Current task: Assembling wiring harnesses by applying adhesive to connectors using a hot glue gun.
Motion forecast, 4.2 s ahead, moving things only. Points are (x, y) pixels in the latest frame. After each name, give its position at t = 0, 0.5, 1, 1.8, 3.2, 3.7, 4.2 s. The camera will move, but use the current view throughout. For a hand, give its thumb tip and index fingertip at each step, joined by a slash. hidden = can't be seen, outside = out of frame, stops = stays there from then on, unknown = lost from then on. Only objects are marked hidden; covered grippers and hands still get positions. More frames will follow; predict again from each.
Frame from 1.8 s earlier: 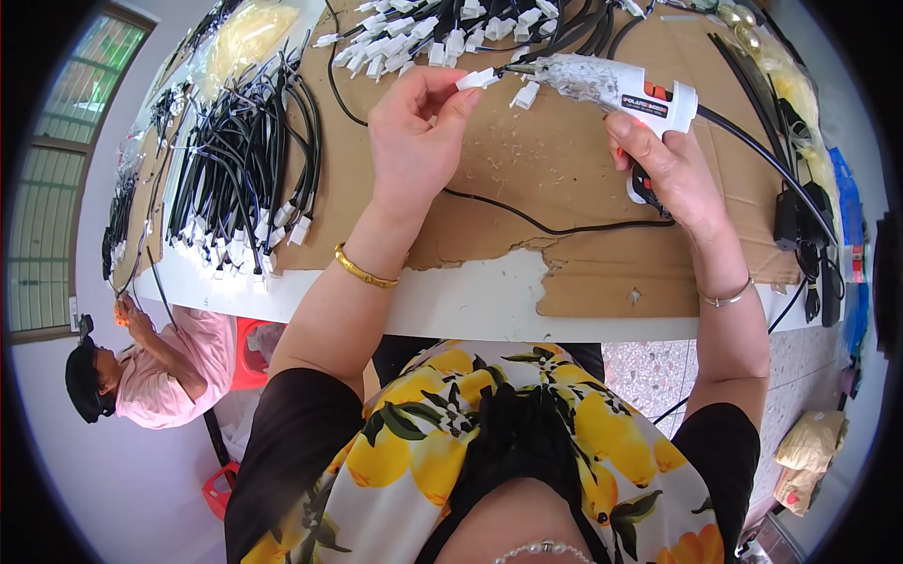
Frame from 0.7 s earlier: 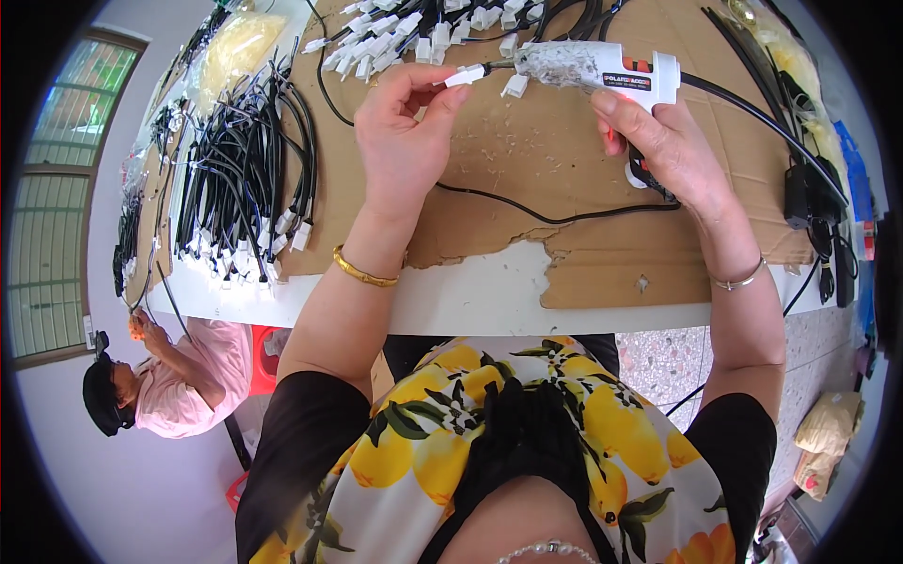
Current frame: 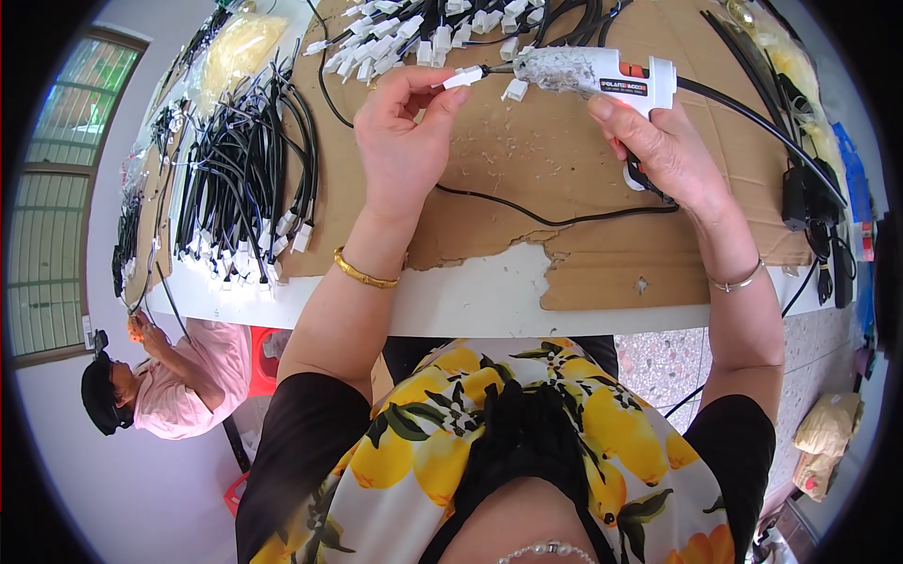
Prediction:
white hot glue gun: (614, 80) (619, 78) (614, 81) (613, 83) (613, 88) (626, 83) (644, 73)
black wire harness with white connector: (543, 32) (548, 31) (549, 33) (545, 35) (555, 28) (527, 13) (546, 16)
left hand: (462, 94)/(448, 79) (461, 96)/(449, 79) (460, 94)/(449, 78) (456, 88)/(467, 96) (454, 94)/(476, 102) (445, 84)/(452, 77) (447, 80)/(434, 68)
right hand: (597, 102)/(616, 136) (600, 100)/(618, 129) (595, 106)/(615, 134) (594, 112)/(598, 118) (591, 122)/(592, 108) (606, 110)/(614, 128) (627, 95)/(623, 123)

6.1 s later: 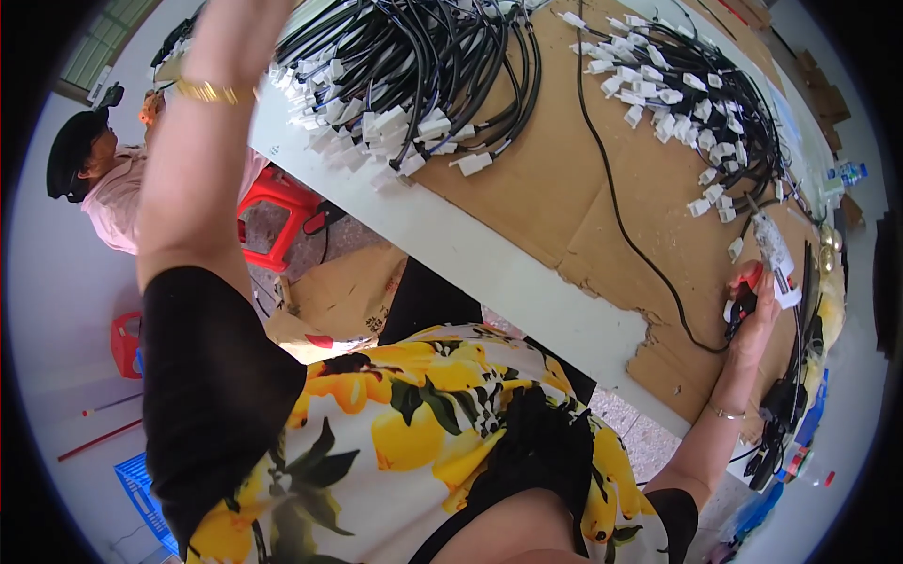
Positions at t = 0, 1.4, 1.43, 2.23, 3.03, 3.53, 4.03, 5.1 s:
black wire harness with white connector: hidden (532, 54) (533, 55) (538, 76) stops
right hand: (771, 271)/(747, 272) (765, 266)/(747, 262) (765, 266)/(747, 263) (774, 282)/(750, 279) (782, 283)/(758, 278) (780, 277)/(756, 272) (778, 280)/(757, 270) (774, 253)/(746, 250)

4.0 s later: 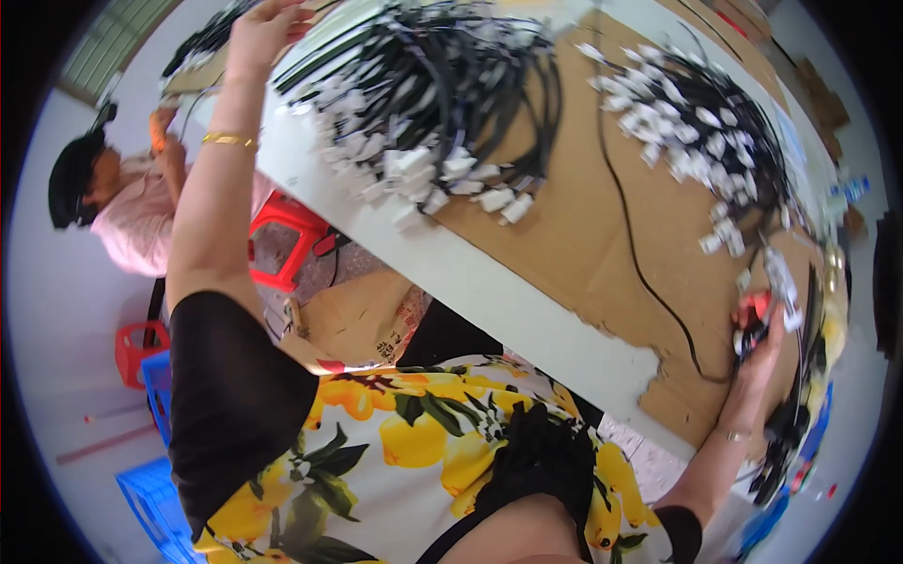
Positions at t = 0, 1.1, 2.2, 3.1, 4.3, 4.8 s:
white hot glue gun: (779, 290) (779, 274) (784, 284) (794, 292) (758, 310) (745, 302)
black wire harness with white connector: hidden hidden hidden (727, 117) (704, 156) (741, 192)
left hand: (296, 6)/(303, 0) (706, 83)/(704, 80) unknown
right hand: (782, 304)/(761, 295) (777, 279)/(750, 277) (787, 290)/(761, 282) (794, 302)/(773, 291) (744, 331)/(730, 302) (729, 319)/(719, 302)

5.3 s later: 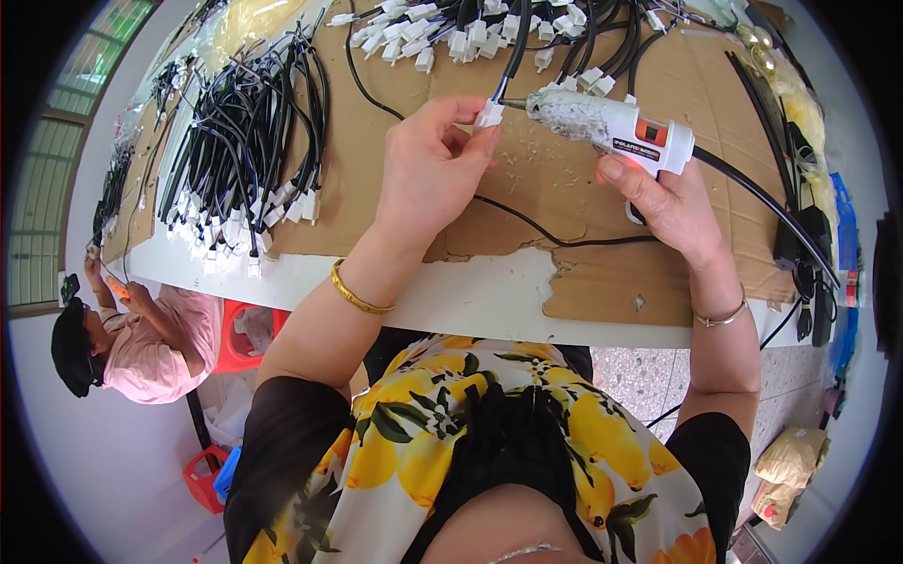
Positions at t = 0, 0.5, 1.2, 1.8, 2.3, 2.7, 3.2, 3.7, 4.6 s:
white hot glue gun: (624, 133) (624, 130) (634, 125) (634, 122) (627, 121) (633, 114) (636, 121) (633, 121) (628, 122)
black wire harness with white connector: (523, 25) (520, 23) (533, 23) (547, 32) (554, 24) (557, 11) (567, 34) (567, 38) (573, 56)
left hand: (491, 130)/(485, 113) (492, 130)/(486, 112) (488, 128)/(485, 106) (484, 127)/(480, 106) (491, 128)/(489, 108) (486, 119)/(495, 102) (482, 119)/(477, 95) (481, 119)/(469, 89) (475, 119)/(468, 93)
right hand: (605, 167)/(607, 167) (601, 168)/(613, 160) (611, 157)/(620, 161) (617, 151)/(620, 164) (617, 147)/(617, 165) (621, 138)/(623, 166) (619, 144)/(626, 165) (614, 146)/(627, 161) (612, 149)/(614, 161)

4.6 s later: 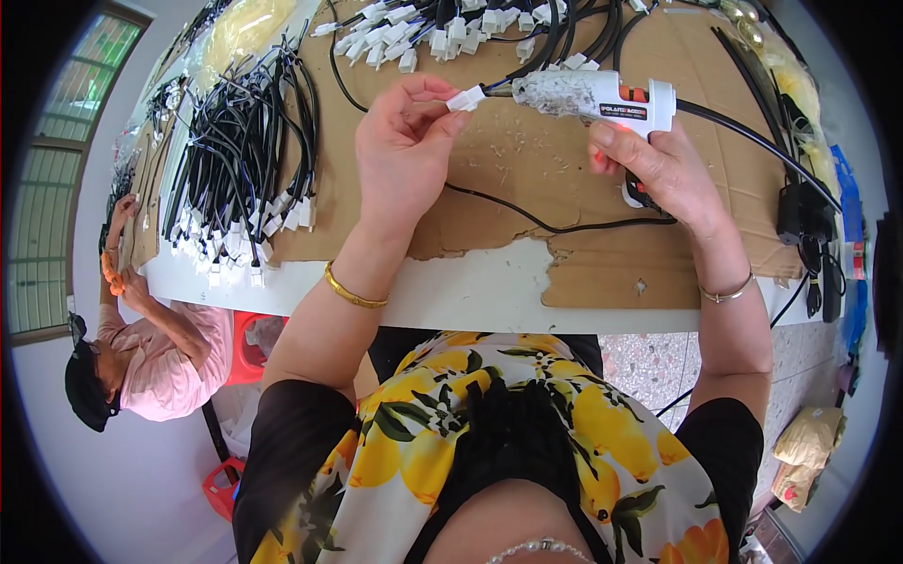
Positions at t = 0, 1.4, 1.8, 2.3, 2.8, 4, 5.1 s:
black wire harness with white connector: (550, 42) (549, 42) (550, 41) (574, 50) stops
left hand: (460, 114)/(450, 89) (461, 115)/(449, 90) (459, 109)/(444, 86) (451, 110)/(459, 91) (465, 111)/(475, 97) (443, 104)/(463, 90) (462, 117)/(450, 90)

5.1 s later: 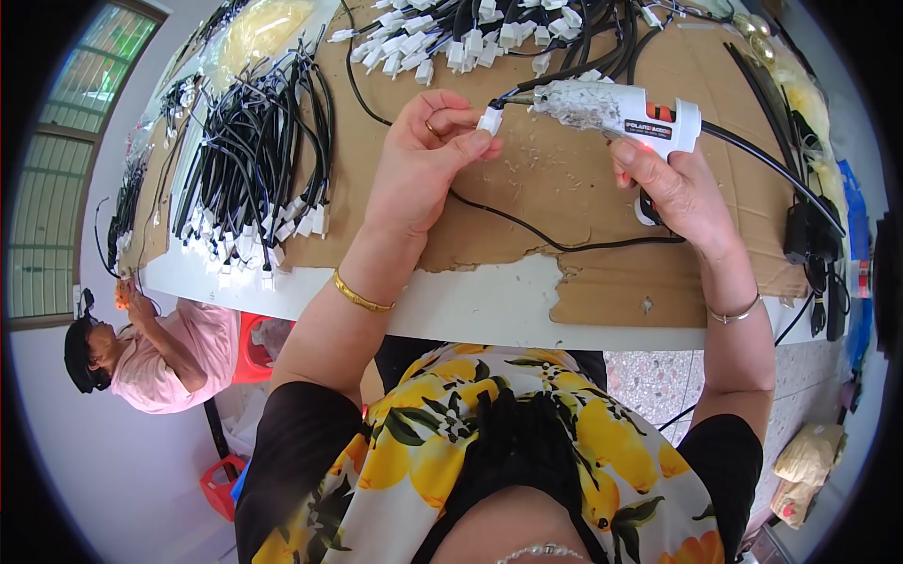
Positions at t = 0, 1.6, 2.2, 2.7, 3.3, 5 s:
white hot glue gun: (634, 116) (635, 120) (623, 125) (624, 122) (624, 119) (651, 91)
left hand: (479, 131)/(468, 103) (475, 123)/(450, 94) (482, 132)/(456, 101) (480, 131)/(454, 102) (477, 124)/(466, 104) (104, 69)/(102, 61)
right hand: (619, 149)/(621, 155) (616, 153)/(621, 151) (606, 158)/(617, 158) (606, 159)/(613, 157) (607, 154)/(607, 143) (657, 106)/(636, 124)

